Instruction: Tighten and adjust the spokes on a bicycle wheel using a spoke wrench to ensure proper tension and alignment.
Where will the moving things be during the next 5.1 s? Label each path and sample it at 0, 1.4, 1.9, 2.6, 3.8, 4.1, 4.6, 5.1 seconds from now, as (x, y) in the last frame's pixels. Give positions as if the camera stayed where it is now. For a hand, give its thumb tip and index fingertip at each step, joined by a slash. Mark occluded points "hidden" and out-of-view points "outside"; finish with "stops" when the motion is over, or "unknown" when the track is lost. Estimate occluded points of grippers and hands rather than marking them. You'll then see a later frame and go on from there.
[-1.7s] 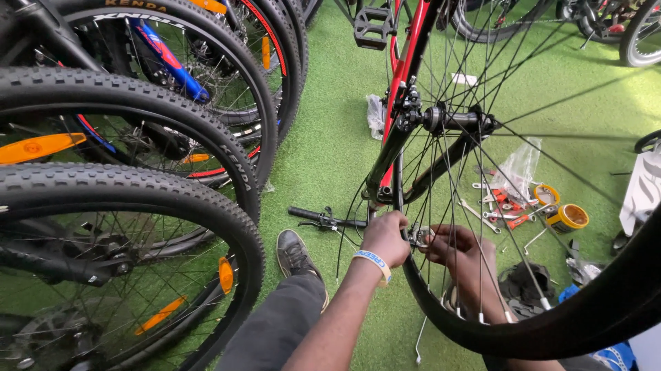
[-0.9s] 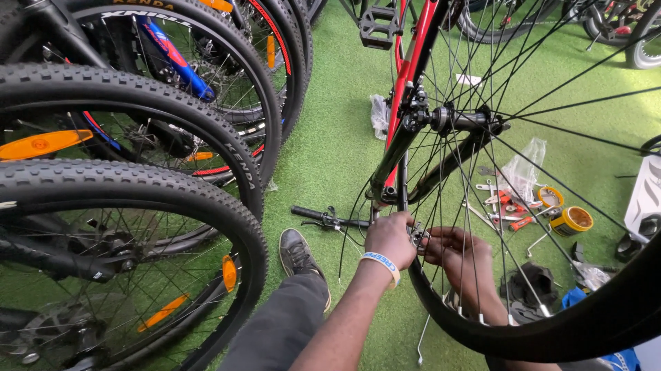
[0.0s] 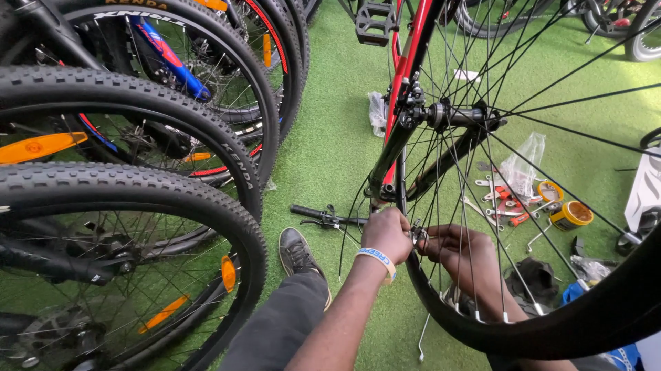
black spoked bicycle wheel without tire: (463, 117) (456, 119) (452, 119) (448, 120) (446, 115) (448, 115) (468, 114) (443, 117)
round silver spoke wrench: (418, 237) (413, 238) (414, 241) (415, 241) (473, 211) (491, 202) (486, 204) (480, 205)
left hand: (407, 237)/(409, 235) (416, 250)/(408, 238) (416, 251)/(406, 236) (408, 239)/(414, 238) (364, 186)/(373, 198) (384, 194)/(385, 198) (490, 260)/(446, 226) (406, 219)/(409, 211)
right hand: (418, 247)/(423, 233) (414, 252)/(408, 236) (414, 249)/(419, 240) (417, 252)/(415, 239) (495, 213)/(493, 198) (484, 218)/(499, 214) (496, 213)/(494, 209) (480, 214)/(496, 221)

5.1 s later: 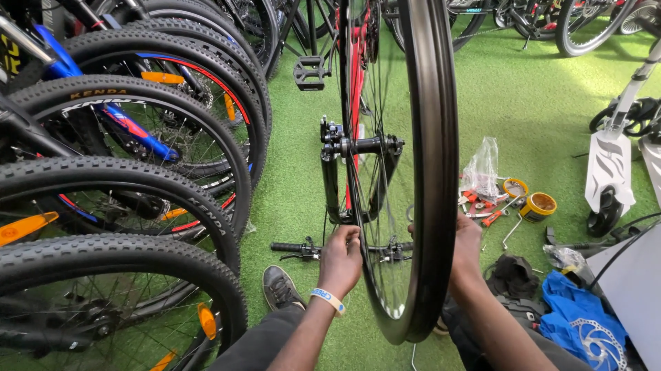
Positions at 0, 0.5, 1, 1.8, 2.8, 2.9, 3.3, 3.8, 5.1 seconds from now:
black spoked bicycle wheel without tire: (370, 145) (369, 146) (369, 147) (392, 140) (395, 139) (393, 140) (390, 140) (384, 144) (379, 148)
round silver spoke wrench: (409, 217) (405, 219) (405, 219) (410, 218) (411, 221) (410, 220) (410, 220) (380, 254) (376, 273)
left hand: (356, 240)/(359, 232) (363, 245)/(376, 236) (366, 250)/(379, 246) (384, 250)/(364, 199) (376, 208)/(369, 182) (375, 209)/(368, 182) (376, 208)/(372, 189) (377, 240)/(371, 219) (359, 271)/(366, 266)
right hand: (406, 225)/(419, 229) (409, 226)/(414, 224) (429, 214)/(407, 208) (408, 215)/(416, 206) (408, 217)/(417, 210) (410, 218)/(420, 209) (411, 219)/(420, 210) (382, 258)/(384, 245) (388, 273)/(377, 264)

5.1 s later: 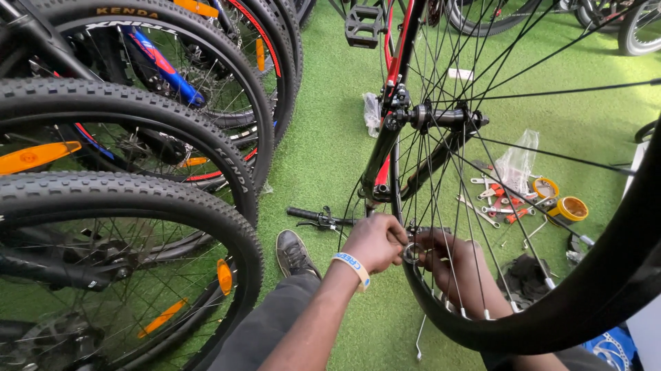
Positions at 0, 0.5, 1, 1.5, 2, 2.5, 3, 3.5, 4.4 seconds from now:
round silver spoke wrench: (412, 253) (411, 250) (414, 247) (412, 258) (412, 259) (433, 246) (413, 241) stops
left hand: (399, 248)/(407, 243) (417, 252)/(406, 233) (424, 259)/(405, 236) (422, 248)/(411, 245) (421, 248)/(410, 248) (408, 239)/(418, 228) (409, 231)/(410, 232) (407, 254)/(410, 243) (404, 246)/(406, 235)
right hand: (426, 254)/(415, 243) (415, 265)/(414, 247) (416, 259)/(417, 248) (414, 268)/(415, 254) (413, 262)/(414, 253) (436, 248)/(439, 238) (414, 246)/(418, 238) (419, 246)/(423, 243) (410, 249)/(415, 239)

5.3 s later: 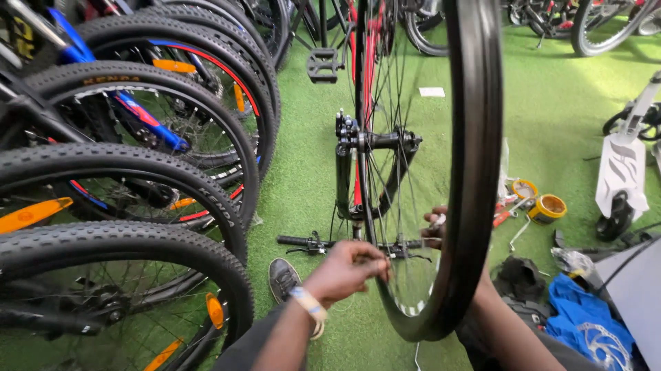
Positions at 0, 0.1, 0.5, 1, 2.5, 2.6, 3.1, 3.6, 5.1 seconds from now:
round silver spoke wrench: (439, 222) (442, 220) (452, 214) hidden hidden hidden hidden hidden (384, 254)
left hand: (385, 267)/(388, 264) (376, 274)/(396, 271) (321, 217)/(317, 220) (343, 215)/(340, 214) (361, 242)/(366, 240) (361, 243)/(367, 240) (373, 235)/(383, 223) (371, 233)/(382, 227) (386, 256)/(373, 230)
right hand: (436, 209)/(431, 213) (438, 226)/(440, 216) (448, 224)/(447, 204) (446, 222)/(438, 216) (441, 224)/(437, 228) (440, 229)/(440, 234) (422, 232)/(436, 233) (424, 232)/(430, 237) (385, 254)/(387, 252)

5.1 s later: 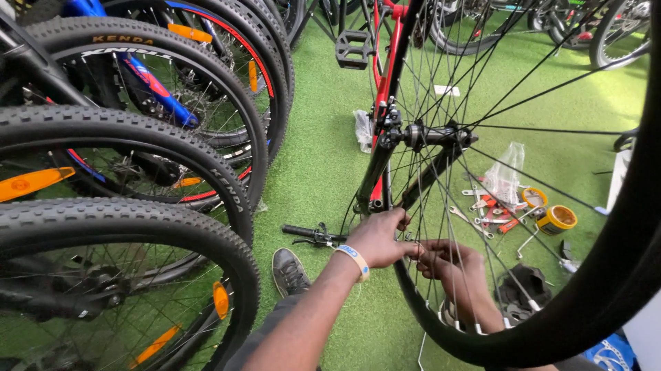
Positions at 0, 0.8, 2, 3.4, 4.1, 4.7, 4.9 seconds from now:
round silver spoke wrench: (417, 250) (412, 259) (415, 253) (420, 256) (408, 261) (410, 258) (433, 249)
right hand: (420, 251)/(420, 249) (419, 261)/(416, 252) (426, 259)/(423, 249) (428, 257)/(417, 246) (411, 267)/(409, 251) (415, 263)/(413, 249) (439, 248)/(438, 235)

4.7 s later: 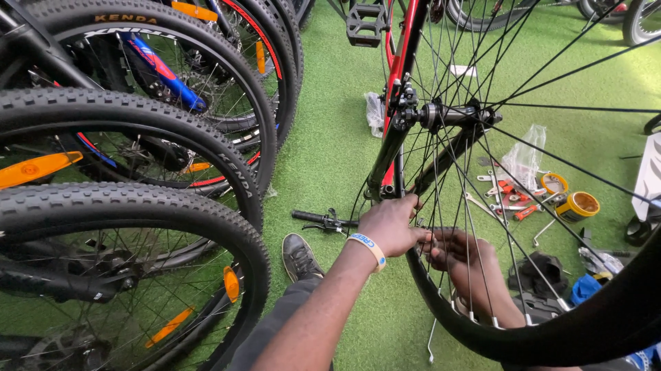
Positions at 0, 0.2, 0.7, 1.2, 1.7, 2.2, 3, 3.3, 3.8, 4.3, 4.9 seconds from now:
black spoked bicycle wheel without tire: (458, 115) (456, 116) (441, 115) (430, 115) (430, 115) (429, 115) (439, 113) (449, 113) (454, 114) (451, 114) (445, 116)
round silver spoke wrench: (424, 245) (449, 236) (512, 236) (541, 241) (542, 243) (490, 237) (437, 230) (429, 239) (421, 246) (421, 249) (412, 245)
left hand: (429, 235)/(415, 206) (431, 239)/(419, 215) (426, 230)/(419, 203) (415, 221)/(406, 187) (412, 223)/(405, 187) (411, 223)/(408, 190) (424, 234)/(416, 206) (426, 236)/(419, 211) (426, 233)/(417, 208) (429, 237)/(416, 206) (414, 255)/(404, 242)
right hand: (430, 251)/(427, 236) (455, 235)/(454, 222) (502, 243)/(504, 212) (531, 245)/(518, 208) (533, 243)/(536, 221) (497, 233)/(495, 214) (448, 242)/(448, 232) (431, 249)/(439, 238) (427, 257)/(427, 241) (422, 259)/(430, 266) (416, 256)/(421, 246)

